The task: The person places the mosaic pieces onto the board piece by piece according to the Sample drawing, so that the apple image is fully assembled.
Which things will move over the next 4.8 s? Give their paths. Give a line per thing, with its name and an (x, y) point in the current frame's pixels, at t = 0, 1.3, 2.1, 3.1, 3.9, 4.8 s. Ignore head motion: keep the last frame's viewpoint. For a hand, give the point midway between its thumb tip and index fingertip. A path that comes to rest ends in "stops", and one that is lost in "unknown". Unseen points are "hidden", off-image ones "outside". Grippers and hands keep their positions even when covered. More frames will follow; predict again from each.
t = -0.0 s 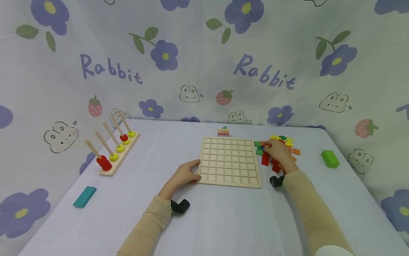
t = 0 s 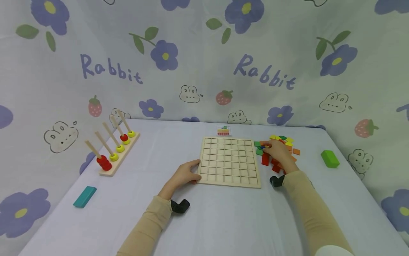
small blue mosaic piece: (263, 148) (231, 141) (221, 145) stops
right hand: (262, 148) (228, 138) (216, 145) (243, 139) (258, 150) (260, 150)

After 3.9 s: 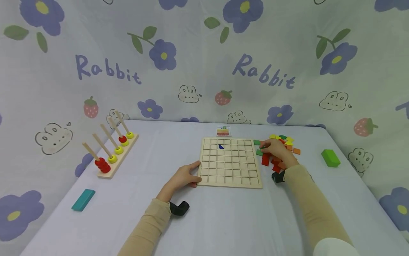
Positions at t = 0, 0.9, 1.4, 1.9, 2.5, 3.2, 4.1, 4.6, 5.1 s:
green quarter-circle tile: (261, 147) (262, 147) (251, 139) (230, 139) (227, 141) stops
green square tile: (257, 142) (257, 142) (257, 142) (257, 142) (257, 142) (257, 142) (257, 143) (257, 141) (239, 140)
right hand: (258, 150) (260, 150) (247, 138) (228, 137) (226, 140) (227, 141) (254, 142) (255, 141) (238, 139)

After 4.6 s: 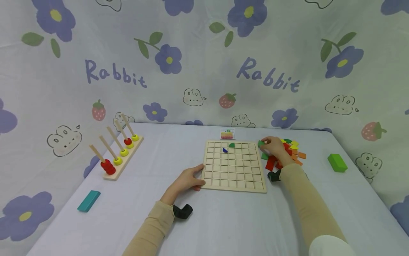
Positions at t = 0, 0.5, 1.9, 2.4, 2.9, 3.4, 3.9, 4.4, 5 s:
green square tile: (261, 144) (243, 143) (237, 145) stops
green quarter-circle tile: (288, 141) (288, 141) (288, 141) (288, 141) (287, 141) (288, 141) (287, 141) (275, 138) (244, 146)
right hand: (259, 144) (242, 142) (236, 145) (260, 144) (285, 141) (287, 142) (287, 143) (273, 138) (243, 144)

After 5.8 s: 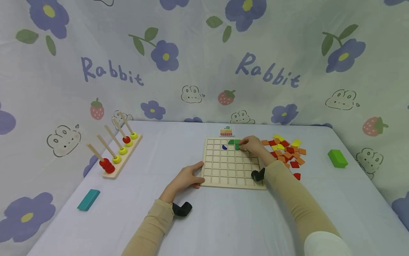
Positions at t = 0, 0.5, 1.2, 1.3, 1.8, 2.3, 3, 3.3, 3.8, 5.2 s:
green square tile: (265, 153) (265, 153) (265, 153) (265, 153) (264, 152) (264, 147) (246, 143) (236, 142) (231, 146) (232, 148)
right hand: (236, 146) (237, 145) (254, 143) (256, 143) (260, 151) (261, 146) (243, 141) (234, 140) (229, 144) (239, 143)

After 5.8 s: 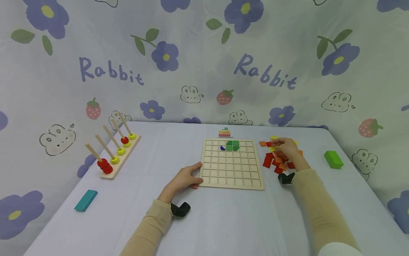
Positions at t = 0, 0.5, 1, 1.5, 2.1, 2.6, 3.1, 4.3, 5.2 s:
yellow square tile: (273, 149) (271, 150) (268, 150) (267, 150) (255, 141) (223, 143) (208, 150) (207, 153) (208, 153)
right hand: (271, 146) (271, 149) (268, 150) (266, 150) (251, 141) (219, 141) (205, 149) (204, 153) (241, 138)

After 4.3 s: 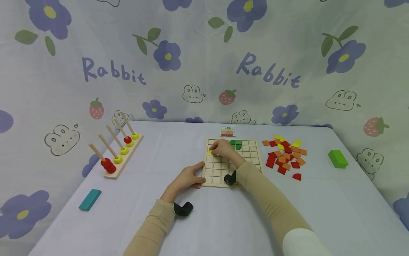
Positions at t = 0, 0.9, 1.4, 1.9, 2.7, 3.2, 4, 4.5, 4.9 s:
yellow square tile: (297, 144) (297, 144) (297, 144) (297, 144) (282, 138) (272, 134) (221, 152) (218, 154) (218, 155)
right hand: (206, 153) (244, 138) (279, 137) (301, 140) unknown

